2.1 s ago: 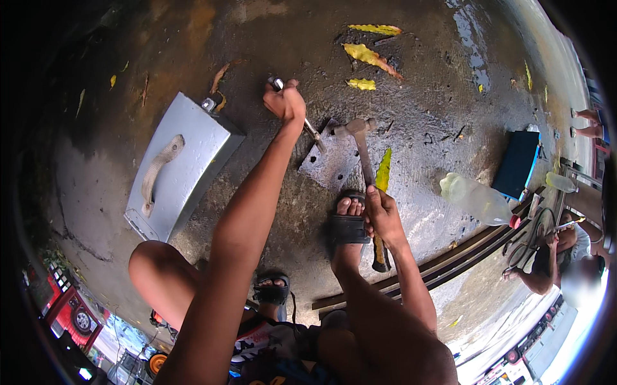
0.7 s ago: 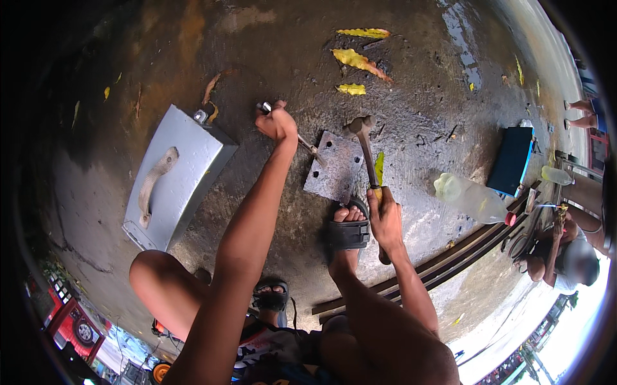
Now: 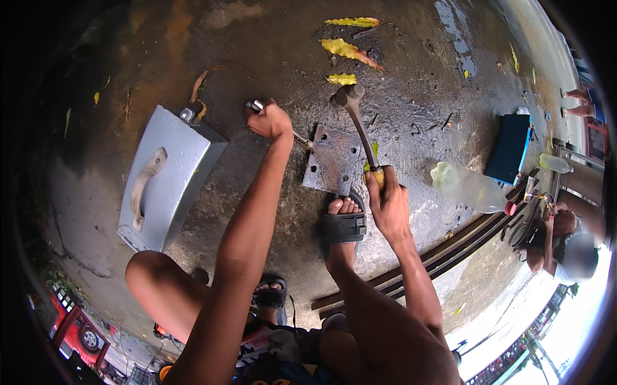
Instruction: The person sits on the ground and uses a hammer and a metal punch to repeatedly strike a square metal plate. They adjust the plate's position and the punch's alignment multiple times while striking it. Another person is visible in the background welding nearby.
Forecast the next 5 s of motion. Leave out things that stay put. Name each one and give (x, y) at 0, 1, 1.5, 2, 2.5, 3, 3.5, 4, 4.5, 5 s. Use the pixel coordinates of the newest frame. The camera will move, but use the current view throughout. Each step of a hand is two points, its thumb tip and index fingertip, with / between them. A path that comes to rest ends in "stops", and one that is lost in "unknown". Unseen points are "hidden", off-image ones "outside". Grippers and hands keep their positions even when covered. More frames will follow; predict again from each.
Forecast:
ball-peen hammer with yellow grip: (368, 149) (358, 177) (341, 168) (341, 168) (346, 165) (358, 170) (353, 166) (354, 167) (355, 178) (349, 187)
silver locking pliers: (287, 129) (256, 139) (237, 140) (232, 134) (229, 130) (230, 127) (229, 127) (228, 127) (230, 126) (231, 123)
square metal plate with four holes: (333, 160) (302, 155) (292, 155) (286, 153) stops
left hand: (266, 104)/(262, 105) (256, 95)/(222, 112) (224, 115)/(205, 117) (221, 110)/(205, 113) (216, 105)/(199, 105) (219, 104)/(205, 106) (217, 104)/(203, 106) (219, 105)/(205, 106) (220, 104)/(205, 105) (220, 99)/(206, 101)
right hand: (369, 175)/(378, 179) (356, 200)/(360, 206) (341, 189)/(353, 189) (345, 189)/(357, 188) (351, 187)/(362, 184) (361, 192)/(372, 190) (355, 188)/(366, 185) (352, 187)/(365, 191) (354, 198)/(365, 196) (353, 204)/(364, 203)

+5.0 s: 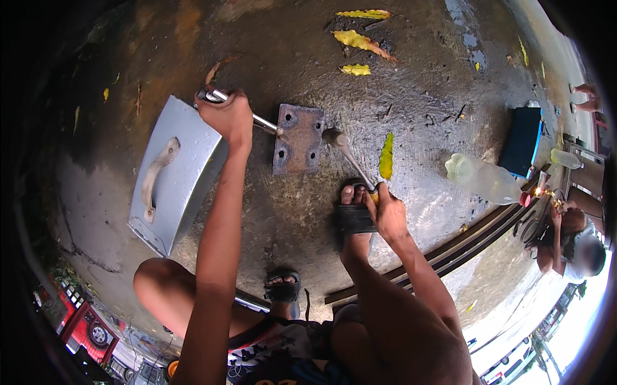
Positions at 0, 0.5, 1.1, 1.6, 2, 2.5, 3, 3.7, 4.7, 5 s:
ball-peen hammer with yellow grip: (363, 178) (358, 178) (361, 170) (371, 180) (370, 176) (386, 141) (370, 151) (370, 157) (445, 129) (388, 155)
silver locking pliers: (245, 113) (247, 111) (252, 110) (263, 98) (266, 114) (253, 93) (253, 101) (261, 106) (265, 107) (272, 114)
square metal plate with four holes: (298, 140) (299, 138) (303, 136) (306, 137) (309, 138) (297, 134) (297, 138) (309, 143) (315, 141) (320, 147)
left hand: (234, 89)/(219, 91) (232, 88)/(219, 90) (242, 88)/(225, 83) (274, 96)/(238, 84) (263, 89)/(239, 83) (244, 72)/(240, 67) (237, 77)/(235, 73) (246, 83)/(239, 80) (254, 84)/(246, 83) (258, 85)/(251, 84)
right hand: (368, 195)/(379, 194) (361, 196)/(373, 192) (364, 193)/(375, 193) (372, 184)/(367, 196) (363, 195)/(366, 198) (376, 159)/(379, 168) (360, 165)/(365, 172) (371, 168)/(378, 172) (432, 146)/(426, 159) (386, 163)/(390, 170)

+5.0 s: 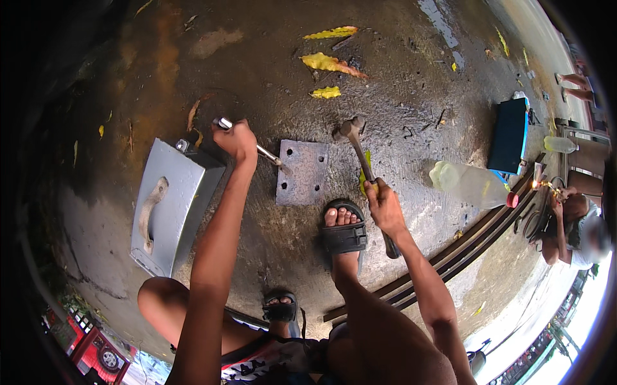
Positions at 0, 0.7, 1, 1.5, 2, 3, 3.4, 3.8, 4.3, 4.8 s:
ball-peen hammer with yellow grip: (368, 173) (366, 178) (376, 180) (375, 181) (399, 155) (376, 173) (334, 182) (372, 178) (355, 172) (332, 174)
left hand: (237, 119)/(231, 118) (243, 126)/(237, 125) (239, 126)/(232, 124) (241, 127)/(236, 126) (241, 129)/(234, 126) (249, 125)/(243, 125) (249, 125)/(242, 123) (247, 123)/(241, 121) (247, 123)/(243, 123) (240, 112)/(228, 110)
right hand: (366, 181)/(373, 187) (364, 188)/(368, 203) (368, 190)/(372, 197) (370, 193)/(376, 196) (387, 175)/(379, 187) (371, 185)/(375, 199) (336, 194)/(345, 199) (355, 195)/(360, 203) (355, 188)/(364, 199) (334, 187)/(344, 191)

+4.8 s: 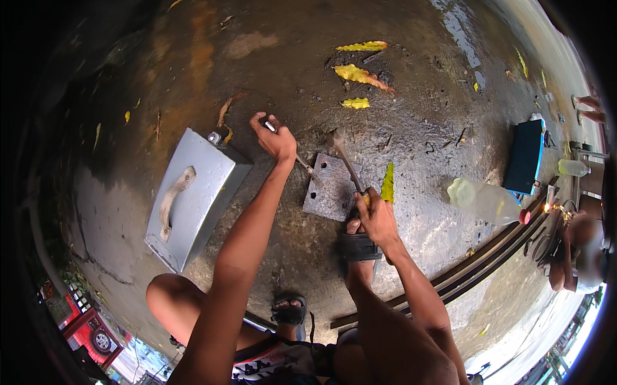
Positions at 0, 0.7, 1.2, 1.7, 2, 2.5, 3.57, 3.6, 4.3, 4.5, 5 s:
ball-peen hammer with yellow grip: (356, 182) (386, 172) (384, 209) (372, 196) (356, 196) (347, 205) (375, 196) (381, 195) (344, 209) (372, 194) (366, 192)
silver locking pliers: (292, 152) (290, 161) (289, 159) (292, 163) (292, 163) (290, 164) (288, 168) (287, 168) (291, 163) (287, 163) (284, 164)
left hand: (272, 114)/(261, 111) (269, 126)/(258, 132) (266, 123)/(258, 129) (270, 128)/(263, 134) (271, 129)/(264, 134) (266, 130)/(259, 137) (264, 131)/(257, 139) (262, 131)/(256, 139) (268, 127)/(262, 136) (263, 127)/(256, 137) (258, 130)/(252, 138)
right hand: (357, 195)/(366, 200) (379, 188)/(381, 201) (381, 225)/(387, 239) (366, 211)/(373, 221) (359, 211)/(362, 225) (351, 207)/(344, 227) (374, 204)/(359, 223) (383, 202)/(365, 220) (343, 212)/(340, 232) (374, 200)/(357, 220) (368, 199)/(352, 220)

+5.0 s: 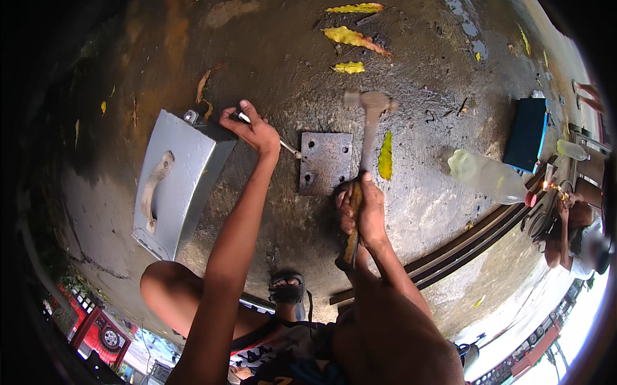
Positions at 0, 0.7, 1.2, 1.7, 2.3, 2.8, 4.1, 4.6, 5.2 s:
ball-peen hammer with yellow grip: (365, 166) (341, 182) (335, 184) (338, 184) (339, 186) (358, 183) (350, 193) stops
left hand: (242, 101)/(236, 111) (244, 103)/(238, 112) (238, 106)/(234, 114) (235, 108)/(234, 116) (238, 108)/(236, 114) (237, 109)/(235, 116) (236, 112)/(234, 117) (234, 113)/(234, 117) (241, 111)/(238, 118)
right hand: (368, 174)/(351, 197) (339, 186)/(337, 206) (338, 190)/(338, 205) (337, 188)/(340, 204) (337, 190)/(339, 213) (360, 184)/(360, 208) (354, 197)/(358, 217) (353, 197)/(356, 215) (349, 197)/(350, 218)

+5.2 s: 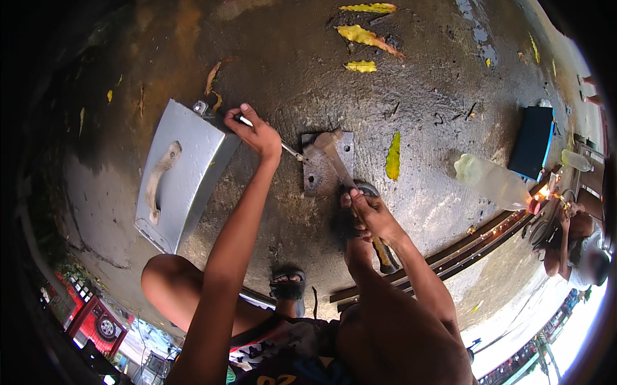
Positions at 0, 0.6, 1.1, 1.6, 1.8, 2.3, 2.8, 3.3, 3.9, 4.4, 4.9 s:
ball-peen hammer with yellow grip: (351, 189) (364, 176) (355, 197) (363, 213) (353, 217) (355, 215) (350, 218) (353, 215) (352, 213) (347, 224) (422, 218)
left hand: (245, 105)/(242, 112) (239, 105)/(238, 111) (238, 106)/(236, 112) (237, 104)/(236, 110) (249, 97)/(245, 104) (248, 99)/(246, 105) (243, 103)/(243, 108) (250, 103)/(249, 106) (251, 97)/(248, 102) (247, 98)/(244, 103) (234, 97)/(233, 102)
right hand: (352, 194)/(352, 216) (369, 179)/(360, 205) (358, 205)/(356, 224) (362, 225)/(366, 238) (358, 226)/(367, 246) (358, 227)/(364, 241) (354, 229)/(364, 233) (354, 222)/(361, 223) (352, 222)/(361, 233) (347, 232)/(359, 237) (421, 223)/(412, 243)

